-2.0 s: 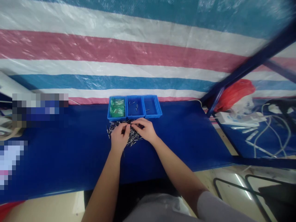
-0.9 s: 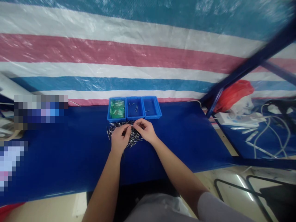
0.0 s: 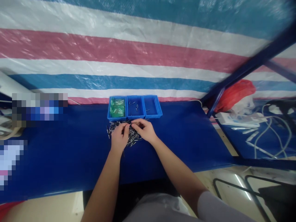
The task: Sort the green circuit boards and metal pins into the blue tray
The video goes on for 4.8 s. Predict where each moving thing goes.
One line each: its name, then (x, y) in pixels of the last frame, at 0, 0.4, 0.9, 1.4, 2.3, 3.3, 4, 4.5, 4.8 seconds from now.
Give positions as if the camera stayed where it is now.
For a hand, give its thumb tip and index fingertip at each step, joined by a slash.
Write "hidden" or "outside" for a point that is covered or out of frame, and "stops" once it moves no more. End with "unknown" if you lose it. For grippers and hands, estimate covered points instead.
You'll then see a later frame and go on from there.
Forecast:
right hand: (132, 125)/(131, 123) (133, 124)/(133, 128) (131, 126)/(131, 124) (133, 125)/(133, 130) (133, 125)/(132, 128) (134, 125)/(131, 126) (134, 124)/(133, 121) (135, 123)/(135, 126) (135, 122)/(135, 126)

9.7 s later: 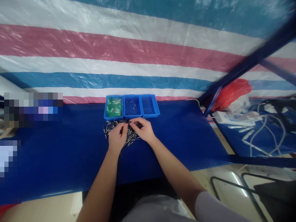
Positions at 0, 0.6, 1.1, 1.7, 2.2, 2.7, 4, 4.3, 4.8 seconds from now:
right hand: (130, 123)/(129, 121) (130, 123)/(128, 123) (130, 124)/(129, 122) (130, 123)/(131, 125) (132, 122)/(133, 131) (132, 121)/(132, 129) (130, 123)/(131, 119) (130, 124)/(131, 118) (129, 124)/(130, 121)

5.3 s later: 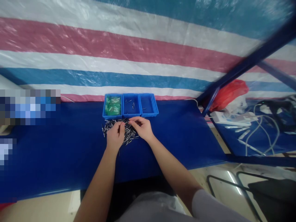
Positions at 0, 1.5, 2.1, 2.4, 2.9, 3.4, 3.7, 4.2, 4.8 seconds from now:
left hand: (123, 125)/(124, 123) (125, 125)/(124, 121) (123, 124)/(122, 126) (123, 125)/(124, 125) (129, 127)/(128, 123) (126, 126)/(124, 123) stops
right hand: (129, 121)/(129, 120) (130, 121)/(129, 120) (128, 124)/(127, 122) (127, 125)/(125, 124) (130, 122)/(131, 121) (129, 122)/(129, 123) (130, 121)/(130, 129) (130, 120)/(131, 128) (131, 121)/(132, 120)

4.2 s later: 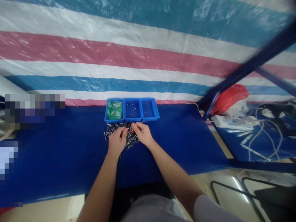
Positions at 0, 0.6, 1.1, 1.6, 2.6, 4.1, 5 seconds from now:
right hand: (132, 124)/(132, 131) (133, 124)/(133, 124) (129, 126)/(129, 127) (130, 126)/(130, 124) stops

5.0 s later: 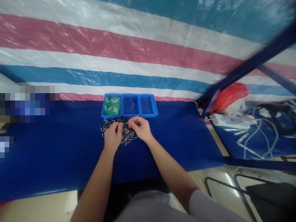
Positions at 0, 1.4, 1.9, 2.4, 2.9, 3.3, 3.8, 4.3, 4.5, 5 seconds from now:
small bunch of black and silver metal pins: (129, 121) (130, 122) (128, 120) (126, 126) (131, 120) (129, 122) stops
right hand: (129, 122)/(129, 123) (129, 121)/(130, 122) (129, 122)/(127, 119) (127, 129)/(124, 128) (131, 120)/(133, 117) (129, 123)/(130, 120) stops

